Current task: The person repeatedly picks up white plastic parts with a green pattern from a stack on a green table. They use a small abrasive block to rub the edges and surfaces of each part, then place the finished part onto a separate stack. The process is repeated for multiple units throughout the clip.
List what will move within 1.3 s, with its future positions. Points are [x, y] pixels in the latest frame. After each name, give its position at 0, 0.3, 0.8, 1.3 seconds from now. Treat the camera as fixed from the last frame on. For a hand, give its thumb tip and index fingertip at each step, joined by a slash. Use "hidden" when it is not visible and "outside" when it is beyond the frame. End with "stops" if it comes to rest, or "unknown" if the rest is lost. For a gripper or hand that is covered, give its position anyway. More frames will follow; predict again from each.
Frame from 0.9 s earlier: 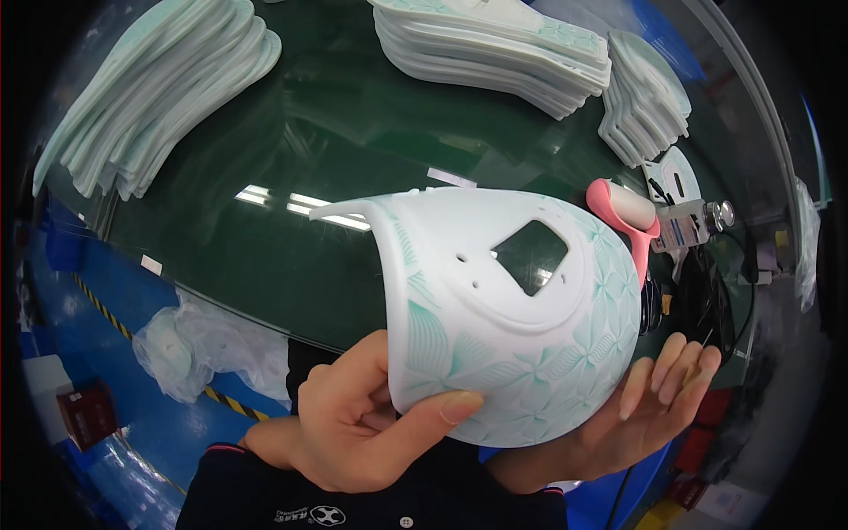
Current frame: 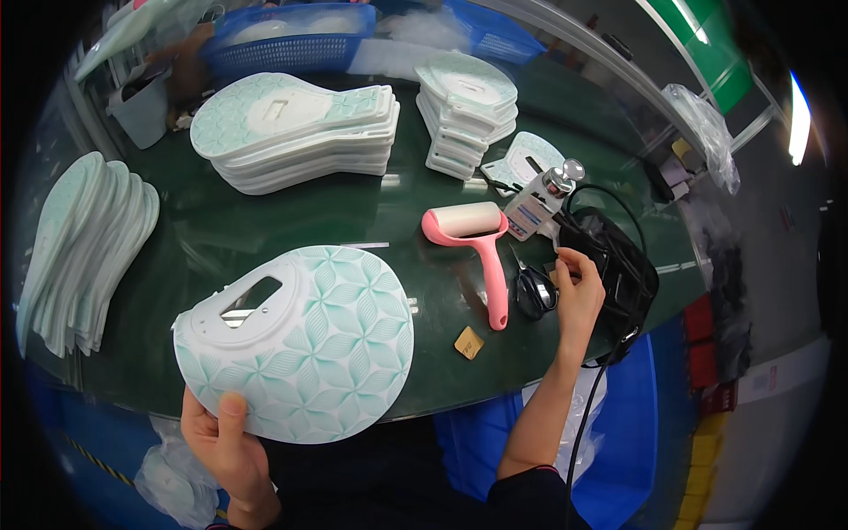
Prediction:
white plastic part with green pattern: [302, 342] [297, 345] [304, 352] [307, 358]
left hand: [229, 394]/[219, 352] [231, 390]/[221, 350] [240, 394]/[229, 353] [249, 397]/[238, 359]
right hand: [561, 261]/[564, 252] [553, 247]/[553, 240] [542, 229]/[544, 226] [539, 234]/[547, 231]

